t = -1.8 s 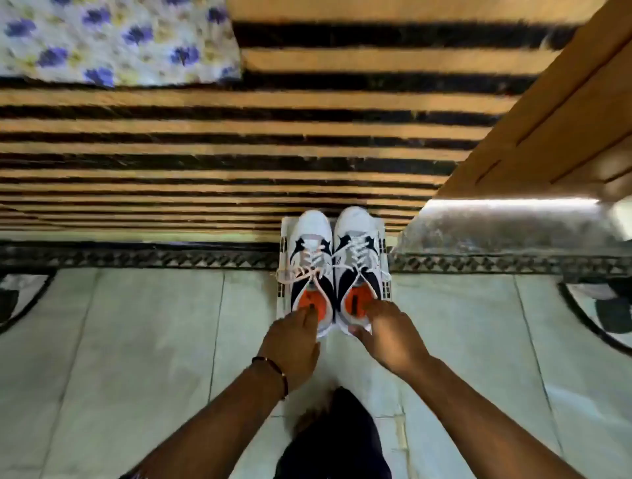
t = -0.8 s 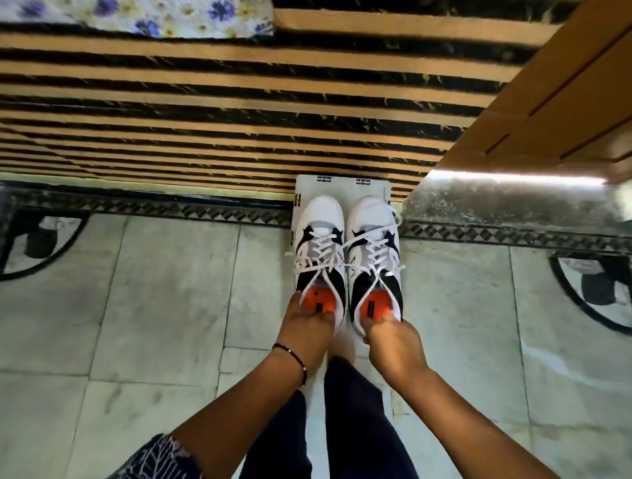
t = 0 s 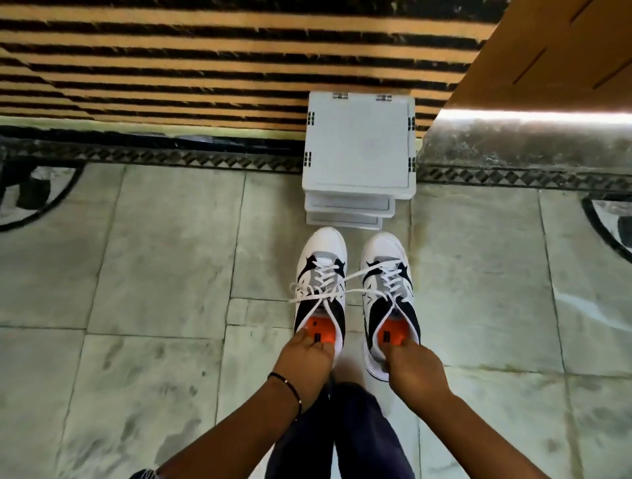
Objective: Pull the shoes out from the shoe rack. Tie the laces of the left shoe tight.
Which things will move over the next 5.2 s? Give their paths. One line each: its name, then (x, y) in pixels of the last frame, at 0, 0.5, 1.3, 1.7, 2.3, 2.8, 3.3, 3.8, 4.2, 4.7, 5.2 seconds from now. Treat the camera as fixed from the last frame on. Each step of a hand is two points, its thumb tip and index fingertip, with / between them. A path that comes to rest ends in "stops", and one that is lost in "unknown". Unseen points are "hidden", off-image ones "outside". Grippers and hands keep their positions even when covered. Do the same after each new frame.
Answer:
white and black sneaker with orange insole: (321, 292) (329, 277) (328, 286) (327, 283) (327, 282) (327, 286) (326, 287) (325, 287) (325, 288) (325, 291) (326, 285)
white and black sneaker with orange insole: (388, 300) (365, 279) (359, 287) stops
left hand: (306, 397)/(314, 367) (324, 321)/(325, 315) (330, 283)/(319, 291) (323, 273)/(325, 270) (317, 267)/(320, 273) (320, 273)/(323, 271) (326, 278)/(330, 270) (324, 287)/(322, 283) (326, 275)/(328, 283) (314, 263)/(319, 265) (282, 265)/(287, 265)
right hand: (396, 358)/(380, 342) (370, 328)/(365, 322) (342, 299)/(344, 282) (349, 272)/(352, 275) (339, 268)/(335, 272) (324, 279)/(323, 283) (331, 275)/(328, 280) (330, 276)/(330, 279) (331, 277)/(327, 276) (333, 271)/(331, 273) (373, 271)/(372, 273)

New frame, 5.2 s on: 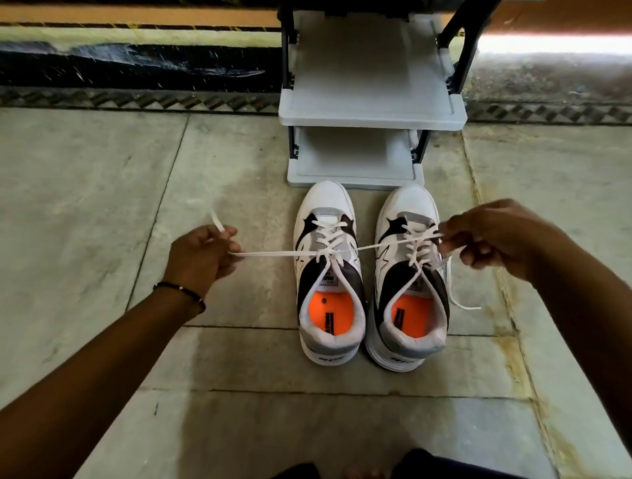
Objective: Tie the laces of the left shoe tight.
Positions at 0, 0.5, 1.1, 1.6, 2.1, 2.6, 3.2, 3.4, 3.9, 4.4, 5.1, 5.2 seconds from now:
left hand: (229, 235)/(239, 231) (311, 255)/(323, 238) (275, 282)/(295, 279) (276, 268)/(288, 272) (287, 249)/(286, 265) (295, 229)/(308, 246) (319, 248)/(336, 232) (328, 256)/(326, 243) (336, 263)/(325, 245) (330, 249)/(324, 245) (329, 252)/(332, 239) (328, 247)/(329, 236)
right hand: (441, 230)/(440, 238) (335, 264)/(333, 255) (376, 282)/(371, 283) (365, 268)/(368, 278) (360, 270)/(364, 276) (356, 220)/(360, 240) (338, 237)/(322, 229) (336, 250)/(319, 231) (332, 250)/(329, 243) (327, 251)/(325, 246) (340, 250)/(333, 252) (339, 248)/(333, 250)

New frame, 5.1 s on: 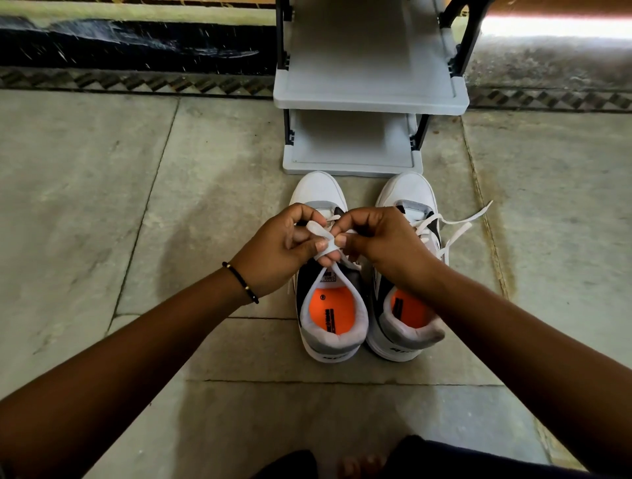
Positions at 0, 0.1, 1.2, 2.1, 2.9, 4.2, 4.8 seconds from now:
left hand: (326, 241)/(329, 227) (325, 235)/(326, 224) (317, 232)/(327, 224) (324, 235)/(331, 237) (280, 250)/(289, 256) (291, 251)/(300, 249) (306, 275)/(297, 231)
right hand: (337, 238)/(331, 240) (336, 236)/(330, 239) (330, 244)/(337, 239) (328, 248)/(335, 237) (363, 248)/(367, 252) (361, 282)/(367, 284) (327, 284)/(337, 266)

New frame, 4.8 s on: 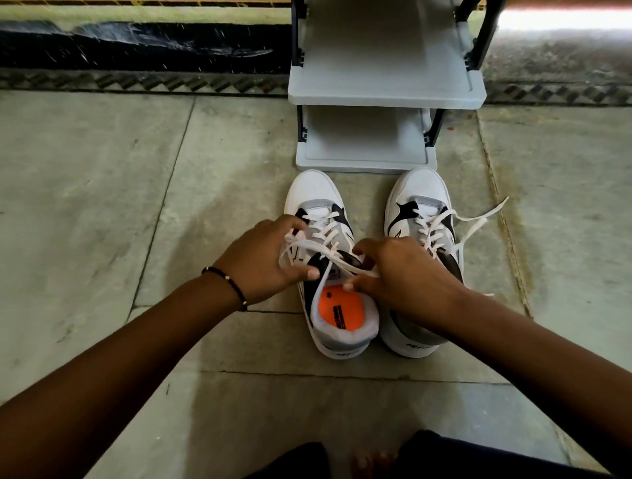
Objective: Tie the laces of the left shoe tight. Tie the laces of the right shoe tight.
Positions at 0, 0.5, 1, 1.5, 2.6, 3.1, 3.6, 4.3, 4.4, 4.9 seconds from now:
white and black sneaker with orange insole: (329, 264) (303, 256) (333, 245) stops
white and black sneaker with orange insole: (422, 260) (422, 260) (422, 260) (424, 265) (432, 261) (432, 261) (432, 260) (423, 264) (422, 264) (407, 265)
left hand: (319, 269)/(311, 226) (304, 276)/(300, 223) (396, 228)/(398, 199) (436, 245)/(434, 243) (470, 241)/(439, 244) (447, 212)/(470, 232) (383, 143)/(397, 143) (415, 249)/(409, 236) (417, 242)/(408, 236) (386, 239)/(387, 240)
right hand: (341, 278)/(351, 261) (310, 272)/(323, 241) (492, 280)/(491, 261) (444, 234)/(448, 241) (458, 216)/(455, 227) (457, 223)/(456, 217) (498, 186)/(488, 198) (447, 268)/(446, 259) (448, 262)/(445, 261) (451, 258)/(441, 255)

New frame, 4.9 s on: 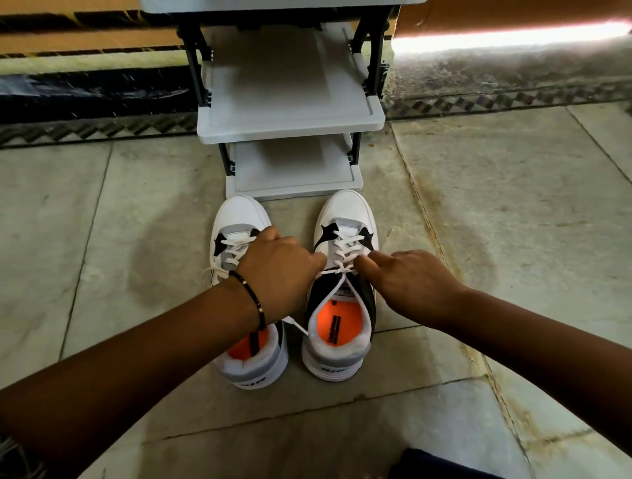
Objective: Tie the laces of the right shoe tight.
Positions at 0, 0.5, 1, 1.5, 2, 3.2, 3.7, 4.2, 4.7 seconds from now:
left hand: (314, 263)/(317, 263) (301, 262)/(307, 267) (296, 258)/(299, 266) (289, 255)/(301, 262) (316, 230)/(326, 256) (332, 255)/(322, 246) (330, 248)/(337, 248) (328, 260)/(333, 241) (330, 261)/(330, 246)
right hand: (377, 272)/(370, 269) (374, 279)/(367, 267) (369, 273)/(366, 272) (395, 273)/(379, 267) (360, 226)/(354, 246) (333, 246)/(330, 243) (331, 254)/(328, 250) (338, 250)/(329, 249) (342, 257)/(330, 258)

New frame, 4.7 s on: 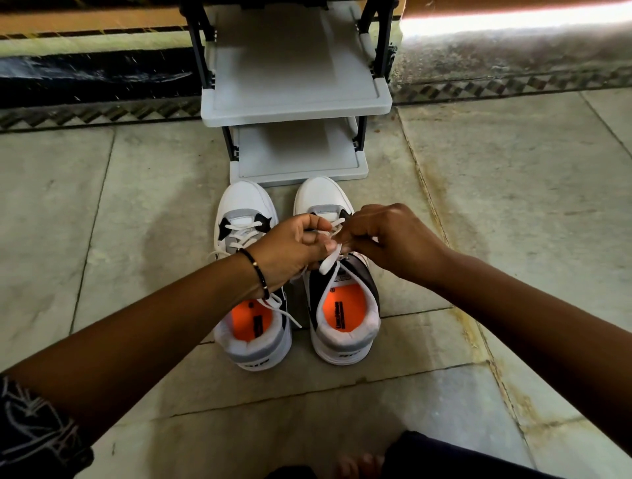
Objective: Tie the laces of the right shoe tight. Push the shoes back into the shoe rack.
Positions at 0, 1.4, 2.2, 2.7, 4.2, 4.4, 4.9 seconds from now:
white and black sneaker with orange insole: (246, 269) (246, 269) (246, 269) (246, 269) (271, 271) (266, 257) outside
white and black sneaker with orange insole: (336, 271) (335, 272) (339, 276) (339, 277) (335, 257) (348, 241) hidden
left hand: (335, 246)/(335, 231) (310, 238)/(333, 227) (284, 244)/(290, 247) (268, 281)/(287, 266) (276, 345)/(281, 329) (268, 342)/(278, 343) unknown
right hand: (347, 242)/(334, 243) (349, 248)/(351, 242) (382, 268)/(407, 280) (379, 270)/(404, 287) (342, 348)/(328, 336) (358, 357)/(343, 347) unknown

